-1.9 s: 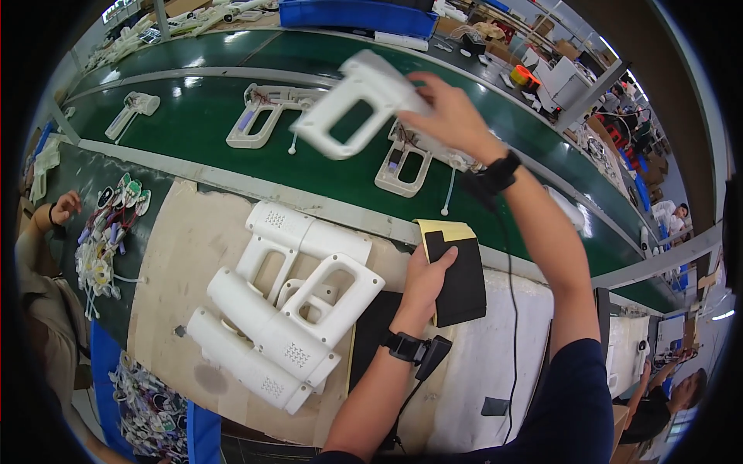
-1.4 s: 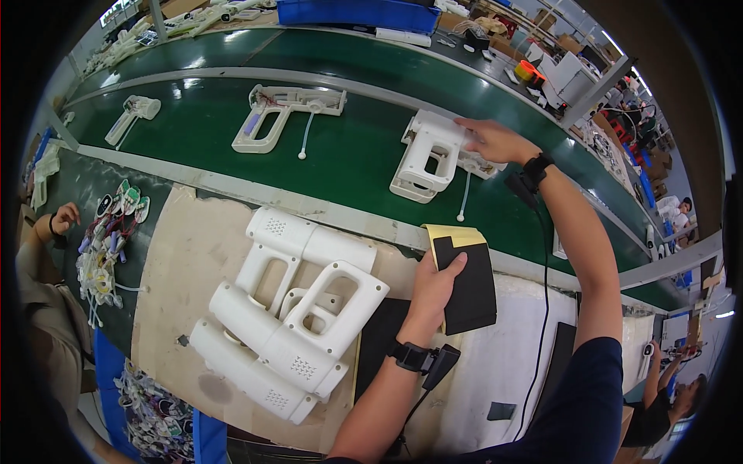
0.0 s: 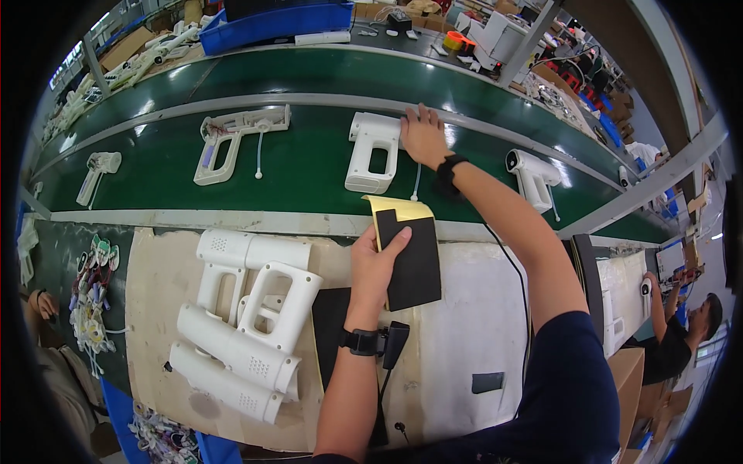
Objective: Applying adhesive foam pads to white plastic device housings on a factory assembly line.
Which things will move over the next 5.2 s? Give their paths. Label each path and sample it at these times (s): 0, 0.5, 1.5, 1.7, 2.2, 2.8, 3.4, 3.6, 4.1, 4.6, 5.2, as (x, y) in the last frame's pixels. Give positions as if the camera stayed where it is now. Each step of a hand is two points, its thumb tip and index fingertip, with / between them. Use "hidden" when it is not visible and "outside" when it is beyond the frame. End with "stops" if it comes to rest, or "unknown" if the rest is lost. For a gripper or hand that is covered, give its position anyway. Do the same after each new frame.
white plastic housing cover: (378, 142) (396, 139) stops
white plastic housing cover: (253, 333) (253, 333) (253, 333) (253, 333) (253, 333) (253, 333) (253, 333) (253, 333) (253, 333) (246, 340) (348, 214)
black foam pad sheet with yellow backing: (409, 254) (409, 261) (386, 247) (389, 244) (384, 242) (395, 245) (396, 247) (396, 247) (391, 248) (360, 221) (387, 225)
small black foam pad: hidden (372, 238) (243, 118) (241, 120) (230, 137) stops
small black foam pad: hidden hidden hidden hidden (370, 212) (322, 143) (267, 144) (268, 150) (274, 152) (281, 159) (281, 159)
left hand: (409, 229)/(405, 221) (405, 229)/(398, 226) (367, 221)/(366, 219) (367, 223)/(364, 220) (367, 226)/(357, 221) (371, 226)/(364, 222) (377, 228)/(373, 224) (376, 228)/(372, 224) (374, 228)/(370, 223) (339, 252)/(330, 241) (387, 228)/(391, 221)
right hand: (406, 124)/(410, 108) (395, 222)/(383, 216) (261, 119)/(260, 114) (264, 113)/(265, 105) (388, 209)/(370, 206) (324, 147)/(319, 146) (264, 138)/(269, 136) (265, 146)/(271, 144) (276, 150)/(282, 145) (299, 313)/(274, 305) (407, 277)/(388, 245)

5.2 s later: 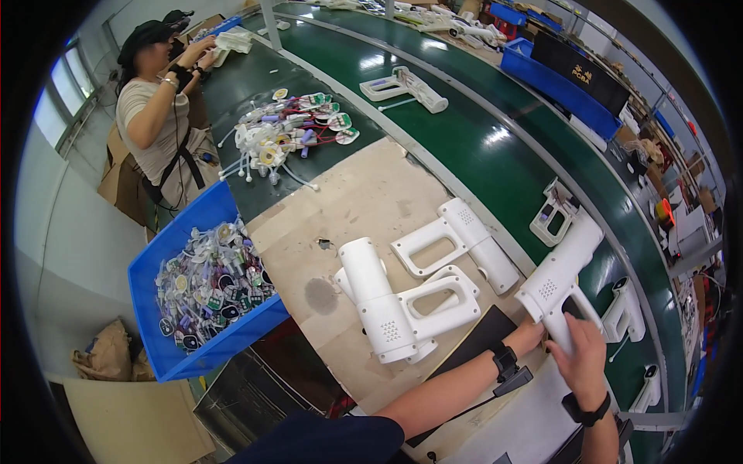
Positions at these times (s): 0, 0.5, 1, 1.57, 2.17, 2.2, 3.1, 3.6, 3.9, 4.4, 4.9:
white plastic housing cover: (562, 278) (541, 298) (545, 301) (556, 308) (556, 319) (558, 319) (597, 257) (591, 249) (591, 255) (582, 255) (602, 268)
black foam pad sheet with yellow backing: (558, 306) (563, 318) (564, 319) (570, 321) (565, 340) (565, 341) (555, 369) (554, 365) (558, 367) (552, 364) (563, 371)
left hand: (552, 309)/(557, 307) (545, 296)/(556, 302) (542, 307)/(551, 308) (555, 296)/(565, 306) (561, 301)/(569, 308) (563, 302)/(570, 309) (567, 350)/(563, 355) (566, 350)/(559, 353) (567, 353)/(560, 356) (568, 347)/(554, 349) (571, 370)/(571, 353)
right hand: (554, 346)/(567, 317) (626, 277)/(624, 255) (574, 292)/(561, 257) (627, 190)/(609, 183) (581, 286)/(554, 262) (589, 294)/(562, 267) (616, 269)/(618, 238) (610, 260)/(609, 230) (605, 268)/(607, 238) (603, 233)/(603, 241) (624, 265)/(628, 261)

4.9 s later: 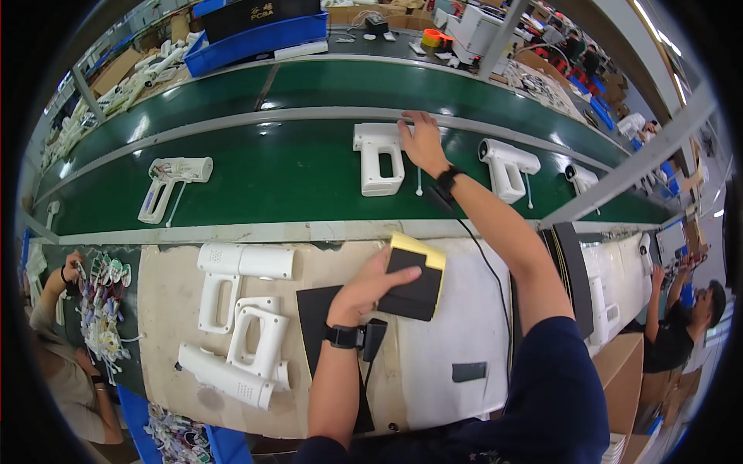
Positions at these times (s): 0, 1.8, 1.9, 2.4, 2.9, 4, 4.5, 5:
white plastic housing cover: (381, 148) (489, 179) stops
black foam pad sheet with yellow backing: (413, 280) (462, 364) stops

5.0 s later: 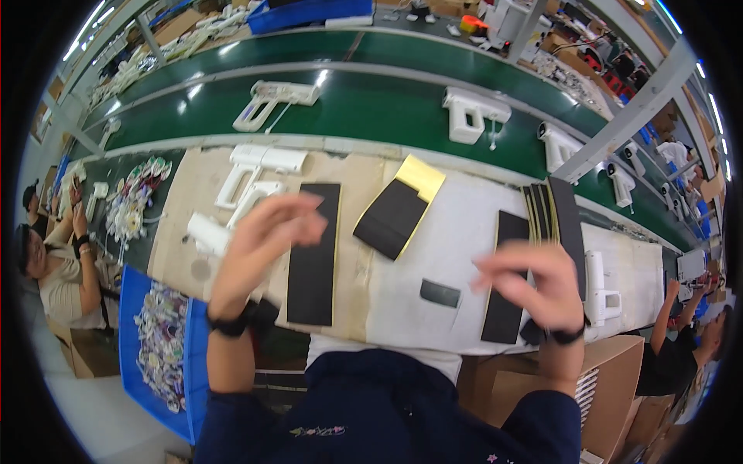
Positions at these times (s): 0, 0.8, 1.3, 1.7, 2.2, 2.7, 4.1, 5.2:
black foam pad sheet with yellow backing: (397, 210) (395, 219) (406, 225) (410, 205) hidden hidden (390, 202) (394, 193)
small black foam pad: hidden hidden (373, 197) (381, 173) hidden hidden (320, 71) (310, 75)
left hand: (278, 228)/(290, 209) (400, 211)/(403, 197) (404, 195)/(399, 188) (410, 178)/(409, 172) (379, 160)/(379, 148) (335, 140)/(329, 137) (382, 169)/(376, 168) (378, 156)/(377, 159)
right hand: (505, 276)/(485, 266) (416, 188)/(411, 184) (418, 187)/(417, 181) (422, 164)/(425, 177) (446, 152)/(448, 150) (362, 113)/(362, 114) (336, 80)/(346, 75) (379, 149)/(373, 148)

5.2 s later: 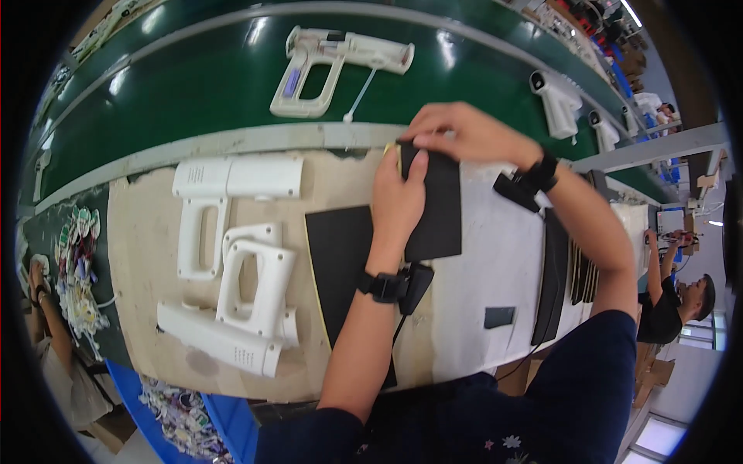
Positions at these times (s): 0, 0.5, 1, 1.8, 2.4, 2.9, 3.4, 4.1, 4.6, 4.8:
white plastic housing cover: (226, 188) (226, 188) (226, 188) (210, 170) (381, 63) (381, 73) (395, 76) (417, 74) (444, 79) (444, 79)
black foam pad sheet with yellow backing: (432, 202) (427, 208) (432, 205) (434, 227) (430, 206) (430, 209) (432, 209) (436, 191) (436, 163) (424, 169)
small black foam pad: (406, 144) (366, 78) (316, 92) (323, 90) hidden hidden hidden hidden hidden hidden
left hand: (416, 158)/(406, 157) (413, 164)/(404, 164) (424, 161)/(409, 162) (412, 173)/(405, 163) (418, 165)/(408, 169) (418, 166)/(406, 166) (420, 163)/(413, 167) (437, 162)/(401, 141) (407, 140)/(383, 128) (402, 142)/(365, 128)
right hand: (418, 149)/(405, 145) (376, 97)/(365, 84) (331, 89)/(315, 89) (257, 166)/(231, 118) (422, 66)/(407, 31) (413, 84)/(398, 45) (415, 45)/(425, 57) (456, 72)/(456, 59) (474, 131)/(440, 138) (469, 154)/(436, 159)

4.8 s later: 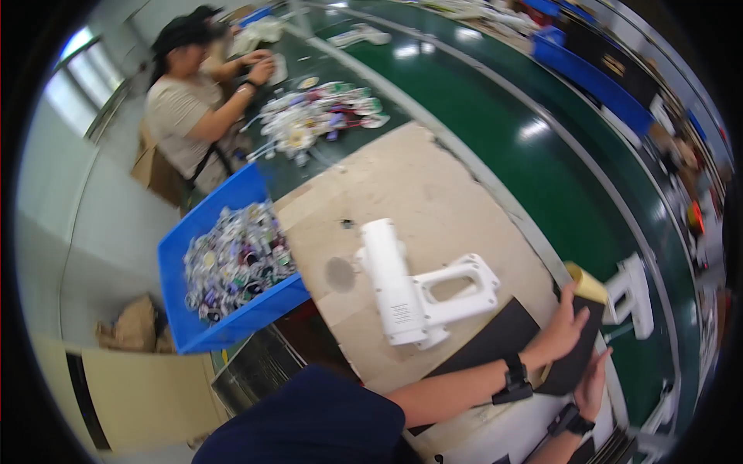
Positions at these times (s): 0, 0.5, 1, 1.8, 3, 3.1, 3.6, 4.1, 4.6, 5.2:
black foam pad sheet with yellow backing: (575, 336) (561, 334) (546, 361) (541, 362) (544, 364) (542, 364) (541, 364) (541, 362) (546, 368) (540, 361)
left hand: (584, 308)/(573, 280) (571, 304)/(564, 275) (575, 336)/(578, 313) (569, 325)/(571, 317) (574, 324)/(569, 312) (574, 322)/(569, 309) (578, 318)/(575, 310) (576, 315)/(572, 308) (578, 322)/(577, 314) (568, 311)/(569, 305)
right hand: (602, 351)/(583, 338) (560, 359)/(551, 341) (588, 332)/(575, 316) (576, 335)/(571, 316) (589, 336)/(580, 321) stops

